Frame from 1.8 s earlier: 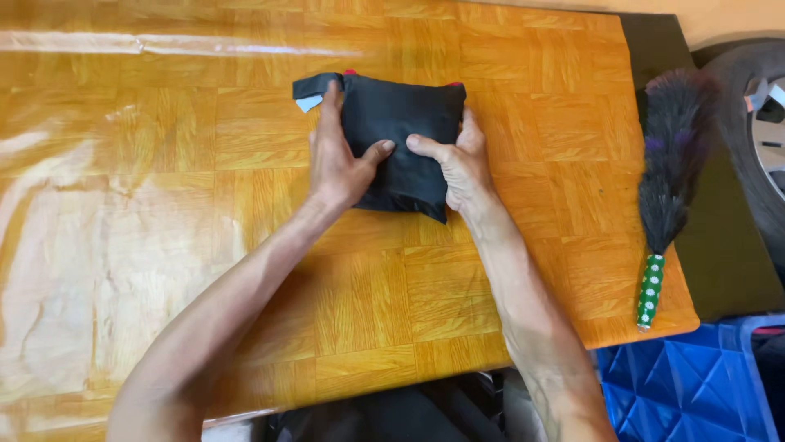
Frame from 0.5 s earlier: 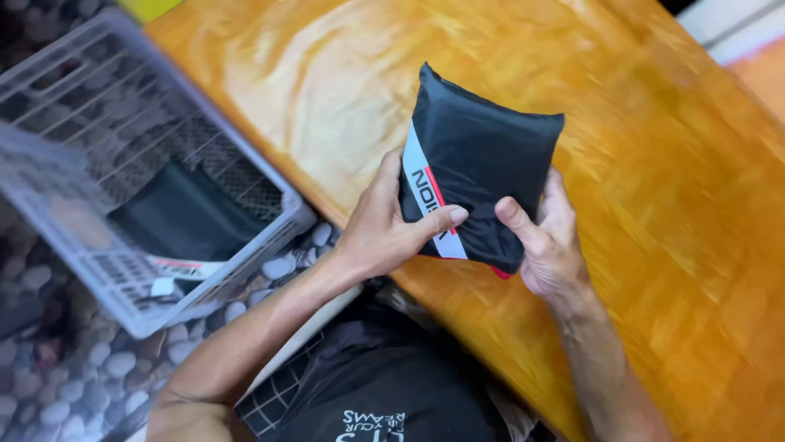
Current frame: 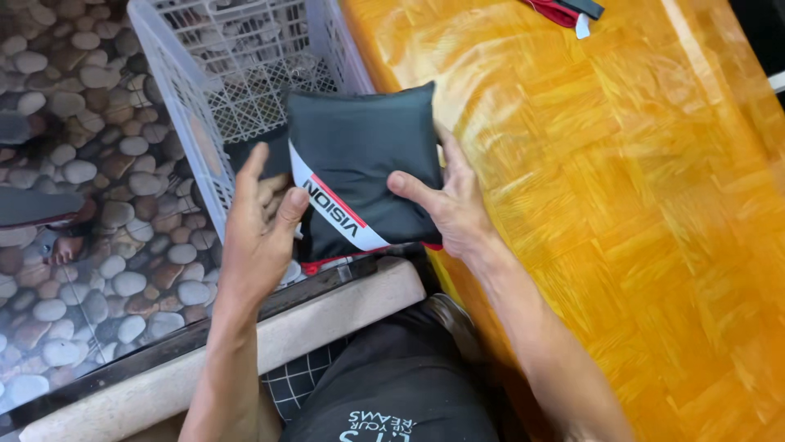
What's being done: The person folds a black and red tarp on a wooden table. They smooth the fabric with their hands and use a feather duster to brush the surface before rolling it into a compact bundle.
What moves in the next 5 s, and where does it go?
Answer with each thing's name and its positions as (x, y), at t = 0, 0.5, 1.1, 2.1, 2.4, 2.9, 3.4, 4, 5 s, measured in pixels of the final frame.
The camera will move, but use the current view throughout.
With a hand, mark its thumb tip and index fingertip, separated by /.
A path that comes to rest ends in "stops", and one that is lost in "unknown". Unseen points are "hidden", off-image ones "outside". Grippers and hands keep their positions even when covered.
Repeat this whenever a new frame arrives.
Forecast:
black VISION pouch with red zipper: (365, 172) (321, 162) (359, 148) (381, 141) (392, 154) (442, 161) stops
left hand: (297, 192)/(261, 147) (321, 150)/(266, 102) (356, 146)/(345, 123) (357, 163)/(358, 166) (373, 187)/(373, 184) (421, 216)/(416, 176) (527, 358)/(592, 320) outside outside
right hand: (389, 175)/(425, 114) (350, 204)/(367, 156) (386, 263)/(407, 207) (510, 385)/(525, 346) (511, 390)/(525, 349) outside/(642, 431) outside outside outside

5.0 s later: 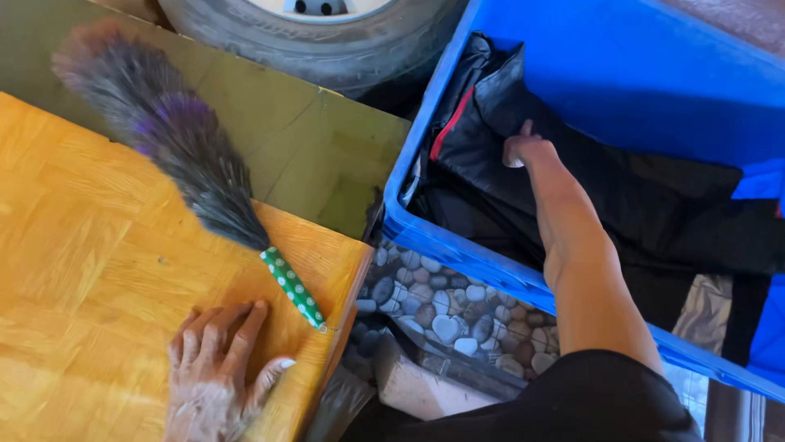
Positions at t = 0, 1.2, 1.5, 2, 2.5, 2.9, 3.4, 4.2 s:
black and red folded tarp: (589, 178) (462, 225) (354, 265) (197, 418) outside outside outside (100, 419)
left hand: (289, 360)/(260, 305) (359, 248)/(340, 236) (269, 321)/(225, 302) unknown
right hand: (512, 156)/(514, 146) (368, 345)/(364, 333) (439, 362)/(383, 317) (373, 285)/(371, 250) (204, 391)/(210, 353) (105, 382)/(99, 358) (110, 341)/(101, 317) outside

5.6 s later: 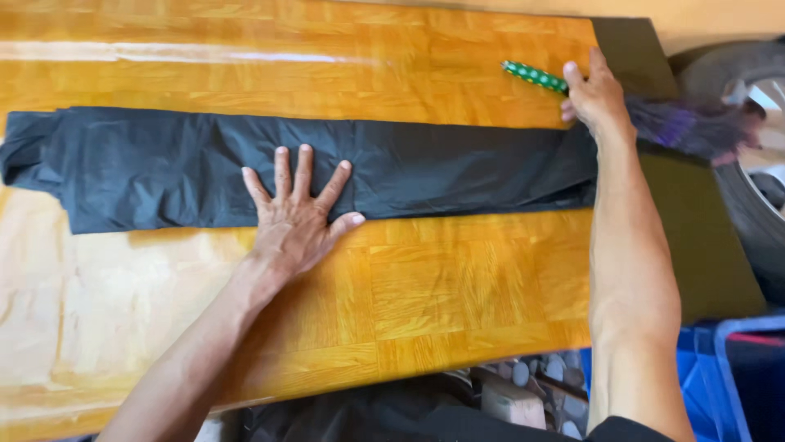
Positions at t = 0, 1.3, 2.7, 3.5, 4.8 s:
black and red folded tarp: (325, 168) (297, 161) (297, 161) (324, 156) (323, 144)
feather duster with green dotted handle: (638, 117) (409, 166) (614, 189) (646, 193) (626, 199)
left hand: (361, 214)/(346, 162) (294, 218)/(261, 155) (265, 201)/(231, 146) (324, 224)/(324, 123) (302, 204)/(295, 127)
right hand: (570, 64)/(578, 60) (461, 288)/(450, 220) (603, 272)/(621, 240) (622, 267)/(653, 240) (617, 296)/(633, 262)

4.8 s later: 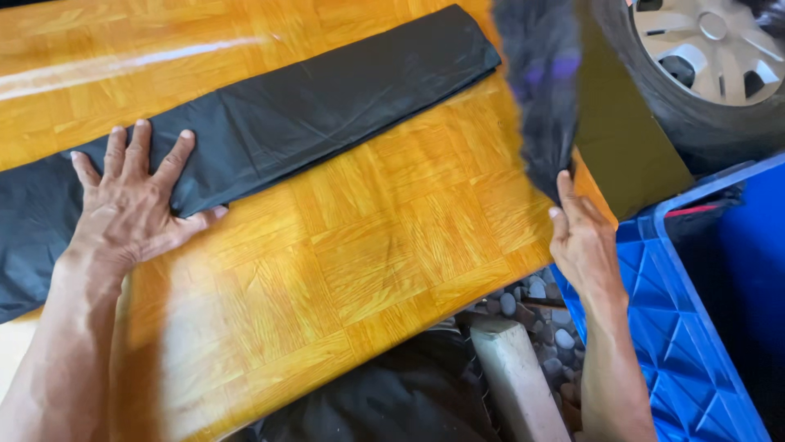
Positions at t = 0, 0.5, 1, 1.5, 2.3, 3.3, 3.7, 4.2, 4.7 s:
black and red folded tarp: (221, 145) (274, 216) (274, 221) (276, 217) (258, 175) (210, 181) (210, 181) (210, 181) (237, 169)
feather duster with green dotted handle: (546, 117) (603, 83) (633, 102) (575, 98) (575, 97) (487, 109) (21, 234) (447, 107) (560, 104)
left hand: (222, 215)/(186, 134) (273, 288)/(253, 199) (277, 294)/(256, 203) (218, 248)/(246, 242) (221, 101)/(199, 41) (224, 213)/(157, 156) (179, 224)/(48, 157) (216, 204)/(160, 155) (278, 280)/(265, 233)
right hand: (560, 212)/(565, 176) (566, 168)/(603, 126) (621, 162)/(632, 155) (591, 166)/(603, 145) (590, 161)/(603, 145) (501, 203)/(497, 155) (237, 276)/(194, 246) (485, 206)/(478, 157) (574, 183)/(579, 152)

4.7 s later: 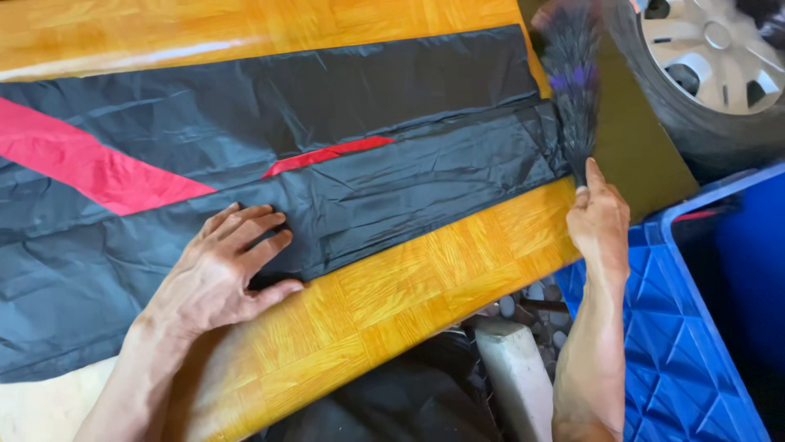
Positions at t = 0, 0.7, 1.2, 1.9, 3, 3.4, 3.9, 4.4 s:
black and red folded tarp: (264, 172) (285, 175) (278, 189) (232, 184) (256, 181) (257, 185) (249, 177) (261, 169)
feather duster with green dotted handle: (575, 113) (600, 114) (339, 167) (294, 180) (562, 114) (583, 108) (590, 103) (565, 114)
left hand: (299, 284)/(287, 236) (245, 185)/(235, 202) (256, 176)/(226, 155) (84, 133)/(67, 108) (236, 133)/(196, 107) (226, 150)/(216, 138) (317, 281)/(278, 199) (328, 242)/(307, 185)
right hand: (587, 192)/(592, 161) (597, 196)/(605, 166) (456, 264)/(428, 226) (391, 278)/(363, 227) (573, 196)/(582, 160) (588, 186)/(585, 155) (584, 195)/(588, 161) (563, 188)/(575, 164)

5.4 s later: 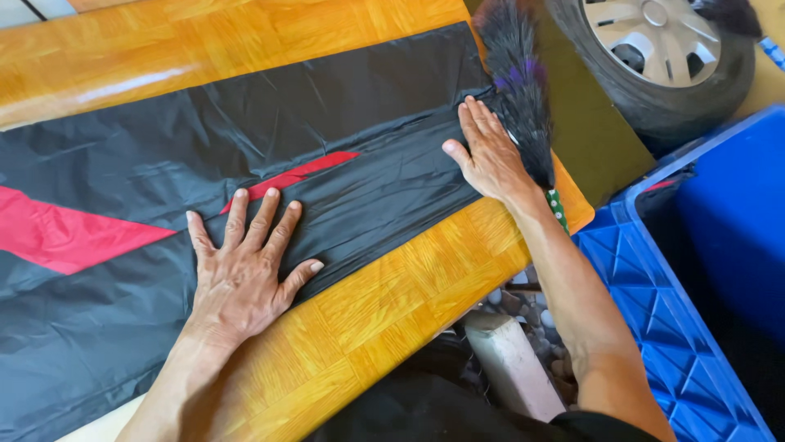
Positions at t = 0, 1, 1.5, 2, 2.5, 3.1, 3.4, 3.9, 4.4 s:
left hand: (317, 265)/(296, 205) (318, 264)/(295, 204) (317, 266)/(295, 205) (317, 265)/(294, 204) (285, 271)/(239, 214) (258, 277)/(213, 225) (170, 306)/(99, 264) (148, 312)/(76, 274) (80, 331)/outside
right hand: (449, 145)/(462, 108) (510, 89)/(504, 88) (503, 103)/(500, 104) (408, 150)/(411, 107) (392, 172)/(400, 122) (266, 262)/(235, 210) (267, 263)/(238, 209) (169, 324)/(122, 284) (163, 372)/(105, 291)

